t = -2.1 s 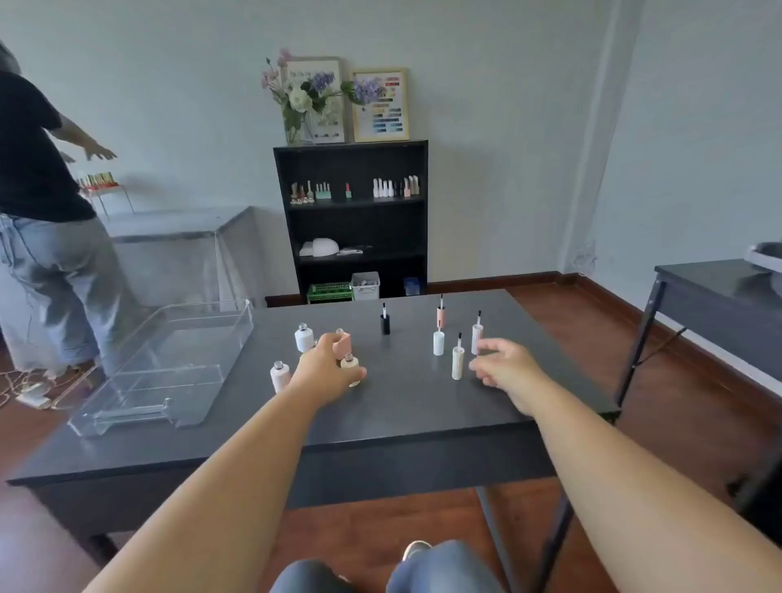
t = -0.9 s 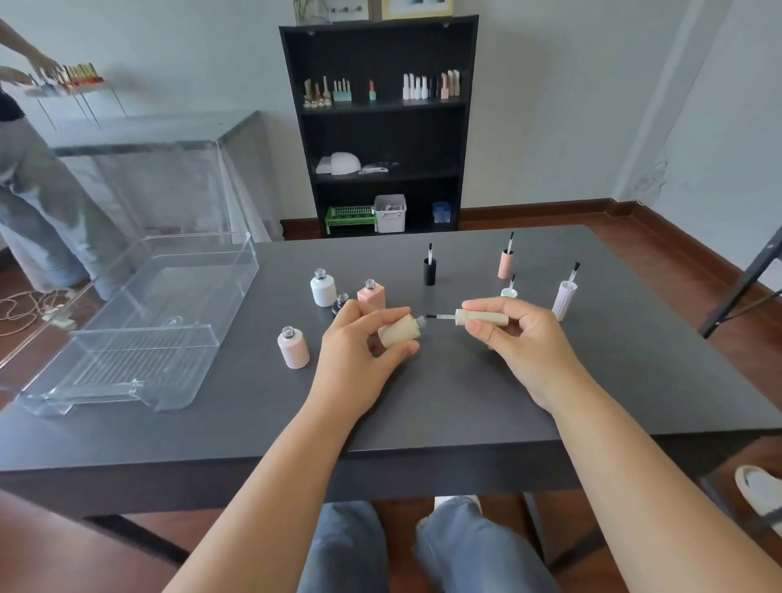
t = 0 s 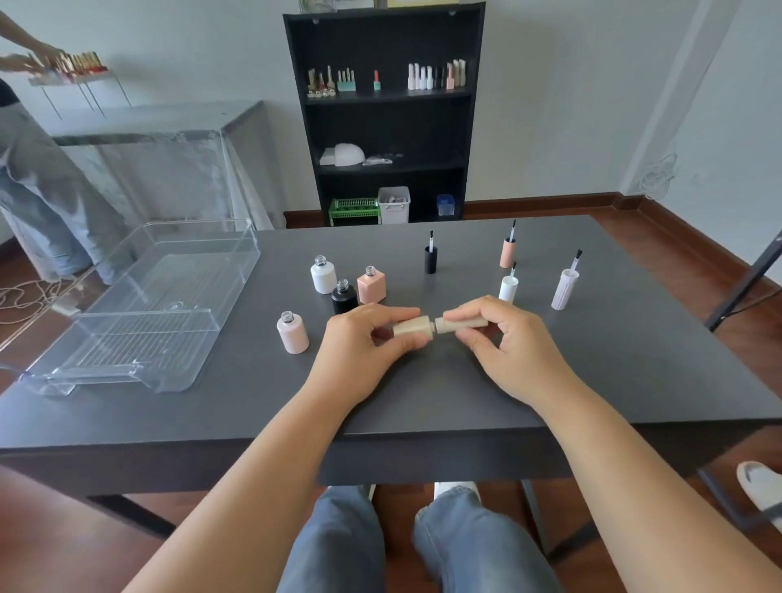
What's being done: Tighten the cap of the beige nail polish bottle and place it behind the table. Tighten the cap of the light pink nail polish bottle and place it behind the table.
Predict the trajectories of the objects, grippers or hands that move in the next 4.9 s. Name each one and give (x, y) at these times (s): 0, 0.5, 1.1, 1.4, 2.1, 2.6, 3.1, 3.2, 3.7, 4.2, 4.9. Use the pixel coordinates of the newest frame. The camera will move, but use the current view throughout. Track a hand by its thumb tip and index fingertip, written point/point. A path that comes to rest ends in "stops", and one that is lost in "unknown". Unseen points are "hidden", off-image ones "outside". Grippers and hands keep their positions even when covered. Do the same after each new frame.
beige nail polish bottle: (413, 329) (408, 331) (406, 328) (408, 331) (410, 335) (408, 331) (344, 207) (341, 224) (344, 245) stops
beige brush cap: (461, 324) (453, 326) (454, 323) (450, 328) (452, 331) (434, 304) (346, 172) (341, 192) (339, 214) stops
light pink nail polish bottle: (293, 334) (293, 334) (293, 334) (293, 334) (293, 334) (293, 334) (293, 334) (293, 334) (288, 323) (430, 326) (424, 321)
light pink brush cap: (565, 289) (565, 289) (565, 289) (565, 289) (565, 289) (565, 289) (565, 289) (565, 289) (565, 289) (565, 285) (511, 314)
left hand: (422, 336)/(421, 309) (412, 310)/(411, 313) (418, 346)/(412, 307) (419, 348)/(413, 309) (423, 354)/(420, 317) (422, 347)/(421, 317) (322, 350)/(309, 304) (322, 348)/(305, 294) (309, 331)/(293, 288) (449, 343)/(441, 317) (441, 333)/(438, 301)
right hand: (462, 333)/(445, 319) (456, 335)/(441, 321) (460, 331)/(461, 309) (461, 304)/(458, 288) (453, 321)/(445, 324) (433, 286)/(427, 306) (341, 157)/(347, 166) (334, 182)/(341, 193) (367, 186)/(383, 151) (540, 293)/(573, 281) (492, 324)/(489, 304)

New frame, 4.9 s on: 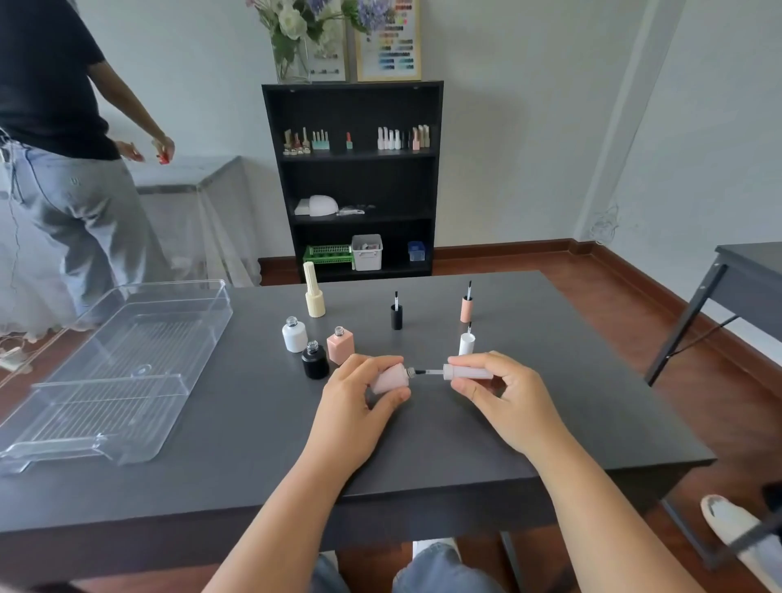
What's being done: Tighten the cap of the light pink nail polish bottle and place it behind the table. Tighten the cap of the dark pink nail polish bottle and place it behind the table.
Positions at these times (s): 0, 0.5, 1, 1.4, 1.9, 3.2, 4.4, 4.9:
light pink nail polish bottle: (390, 379) (393, 383) (404, 395) (400, 385) (397, 383) (352, 285) (335, 302) (335, 302)
light pink brush cap: (468, 372) (464, 375) (445, 392) (441, 384) (440, 381) (352, 257) (333, 274) (333, 274)
dark pink square nail polish bottle: (341, 346) (341, 346) (341, 346) (341, 346) (341, 346) (341, 346) (362, 369) (358, 362)
left hand: (406, 390)/(402, 359) (409, 394)/(408, 365) (419, 407)/(421, 374) (414, 399)/(416, 366) (413, 398)/(414, 365) (347, 344)/(335, 330) (372, 380)/(365, 367) (372, 367)/(374, 354)
right hand: (452, 381)/(447, 363) (454, 386)/(444, 366) (451, 394)/(436, 381) (439, 382)/(435, 359) (440, 387)/(437, 371) (352, 259)/(351, 248) (461, 312)/(464, 303) (464, 322)/(462, 302)

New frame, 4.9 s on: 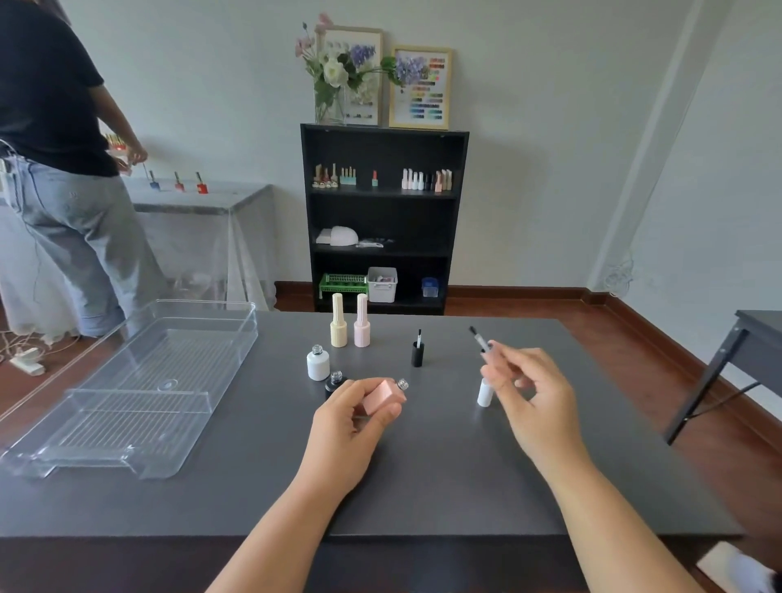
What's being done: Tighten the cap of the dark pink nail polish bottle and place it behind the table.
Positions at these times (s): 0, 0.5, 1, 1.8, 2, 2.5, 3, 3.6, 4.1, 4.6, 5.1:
dark pink square nail polish bottle: (382, 397) (385, 399) (393, 406) (405, 420) (401, 417) (403, 418) (406, 423) (410, 429) (403, 427) (397, 322) (388, 334)
dark pink brush cap: (496, 362) (457, 395) (453, 403) (445, 418) (445, 420) (448, 422) (447, 428) (449, 433) (436, 412) (400, 299) (390, 310)
left hand: (395, 404)/(399, 390) (396, 409)/(401, 387) (400, 418)/(408, 390) (415, 432)/(419, 409) (410, 431)/(416, 407) (414, 432)/(418, 409) (416, 436)/(420, 411) (421, 445)/(424, 418) (416, 439)/(408, 422) (357, 391)/(323, 372) (349, 390)/(335, 382)
right hand: (489, 367)/(488, 347) (456, 399)/(450, 383) (457, 404)/(446, 388) (462, 421)/(448, 408) (458, 426)/(445, 406) (446, 440)/(443, 414) (443, 441)/(444, 416) (451, 427)/(442, 427) (436, 415)/(431, 402) (395, 299)/(393, 297) (386, 314)/(418, 289)

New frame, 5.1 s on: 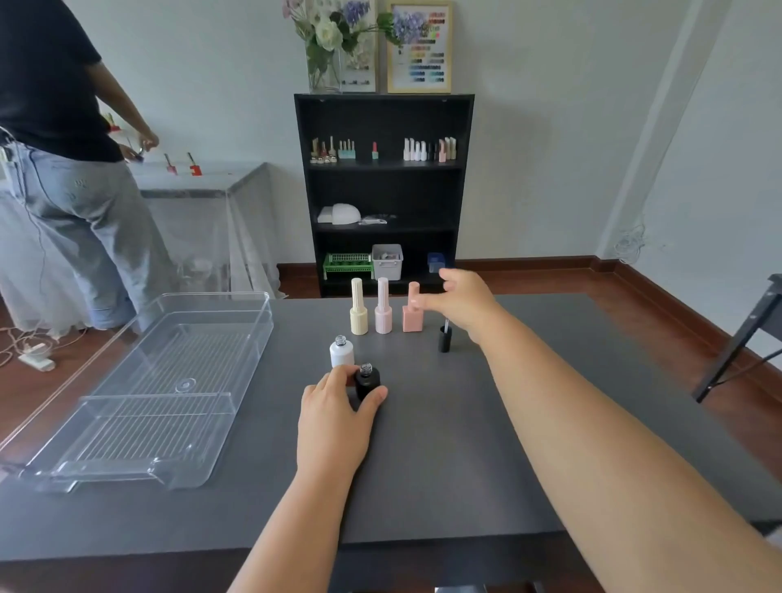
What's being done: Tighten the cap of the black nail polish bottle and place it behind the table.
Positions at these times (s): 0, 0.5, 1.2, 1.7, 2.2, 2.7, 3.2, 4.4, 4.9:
black nail polish bottle: (368, 384) (373, 385) (370, 380) (384, 388) (385, 392) (390, 392) (393, 394) (396, 397) (397, 401)
black brush cap: (445, 340) (443, 331) (444, 373) (425, 386) (421, 391) (430, 391) (431, 393) (428, 382) (431, 385)
left hand: (379, 383)/(363, 374) (395, 390)/(377, 371) (384, 393)/(373, 354) (397, 402)/(386, 363) (399, 407)/(393, 369) (403, 406)/(397, 371) (407, 411)/(401, 375) (415, 411)/(400, 380) (416, 416)/(399, 387)
right hand: (411, 299)/(442, 270) (434, 333)/(435, 332) (433, 379)/(424, 359) (429, 389)/(411, 372) (426, 385)/(416, 382) (437, 373)/(430, 362) (436, 368)/(425, 375) (425, 387)/(420, 372) (418, 384)/(422, 386)

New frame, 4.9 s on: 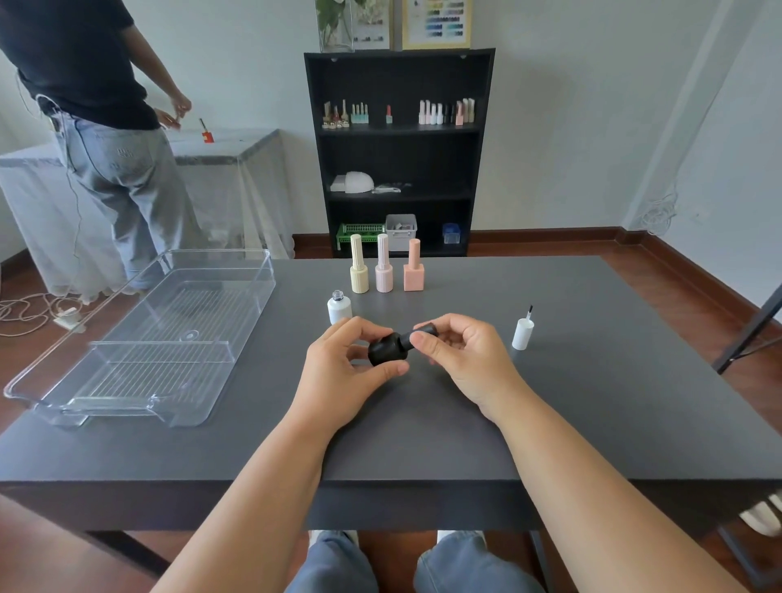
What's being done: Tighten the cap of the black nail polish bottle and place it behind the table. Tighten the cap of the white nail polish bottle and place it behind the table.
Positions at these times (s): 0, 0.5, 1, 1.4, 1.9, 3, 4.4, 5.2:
black nail polish bottle: (387, 350) (385, 346) (443, 270) (439, 286) stops
black brush cap: (422, 335) (417, 328) (448, 241) (442, 260) stops
white nail polish bottle: (340, 308) (340, 308) (340, 308) (341, 314) (354, 314) (369, 317) (391, 331) (393, 330)
white brush cap: (523, 334) (523, 334) (523, 334) (523, 334) (523, 334) (432, 303) (426, 322) (427, 326)
left hand: (407, 367)/(390, 338) (405, 362)/(387, 338) (355, 314)/(319, 295) (350, 314)/(333, 302) (368, 318)/(354, 307) (378, 330)/(374, 297) (400, 347)/(401, 312) (402, 347)/(403, 318)
right hand: (410, 336)/(414, 337) (405, 330)/(402, 321) (438, 242)/(441, 243) (427, 262)/(444, 241) (549, 346)/(533, 310) (429, 311)/(419, 293) (423, 332)/(423, 319) (430, 332)/(423, 319)

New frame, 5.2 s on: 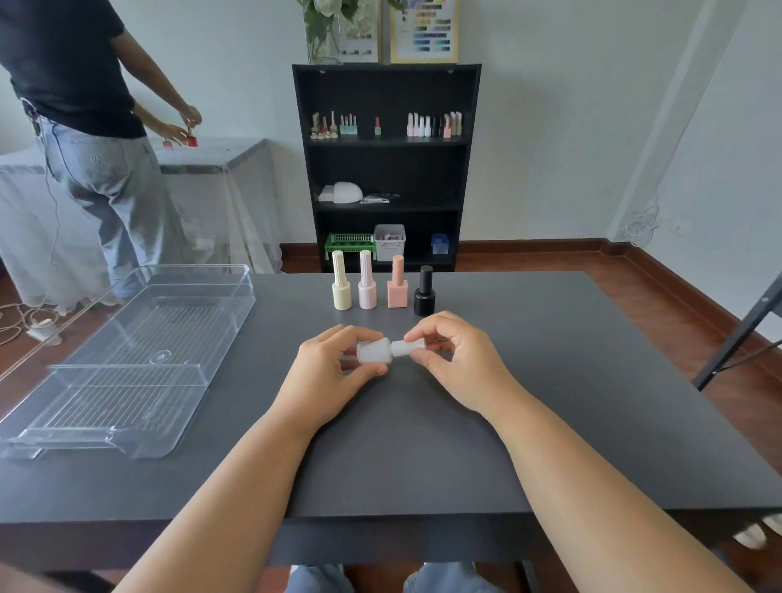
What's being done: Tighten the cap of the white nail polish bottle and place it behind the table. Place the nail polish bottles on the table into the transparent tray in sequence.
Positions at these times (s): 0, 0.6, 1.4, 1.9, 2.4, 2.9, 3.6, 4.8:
beige nail polish bottle: (342, 296) (342, 296) (342, 296) (342, 296) (342, 296) (309, 289) (127, 282) (120, 278)
beige brush cap: (338, 265) (338, 265) (338, 265) (338, 265) (338, 265) (299, 257) (117, 252) (113, 254)
light pink nail polish bottle: (368, 295) (368, 295) (368, 295) (368, 295) (368, 295) (347, 288) (170, 289) hidden
light pink brush cap: (365, 265) (365, 265) (365, 265) (365, 265) (365, 265) (345, 255) (160, 257) (132, 249)
white nail polish bottle: (374, 351) (375, 351) (378, 357) (424, 326) stops
white brush cap: (408, 347) (407, 349) (408, 343) (427, 298) (422, 300) (422, 300) (422, 300) hidden
left hand: (383, 368)/(384, 338) (386, 369)/(384, 340) (390, 375)/(377, 352) (362, 307)/(349, 294) (340, 260)/(338, 240) (305, 248)/(291, 237) (115, 247)/(126, 236) (210, 223)/(201, 184)
right hand: (412, 352)/(405, 340) (409, 341)/(404, 339) (407, 337)/(413, 345) (417, 296)/(422, 298) (368, 248)/(363, 227) (342, 236)/(332, 238) (175, 244)/(160, 240) (325, 207)/(304, 207)

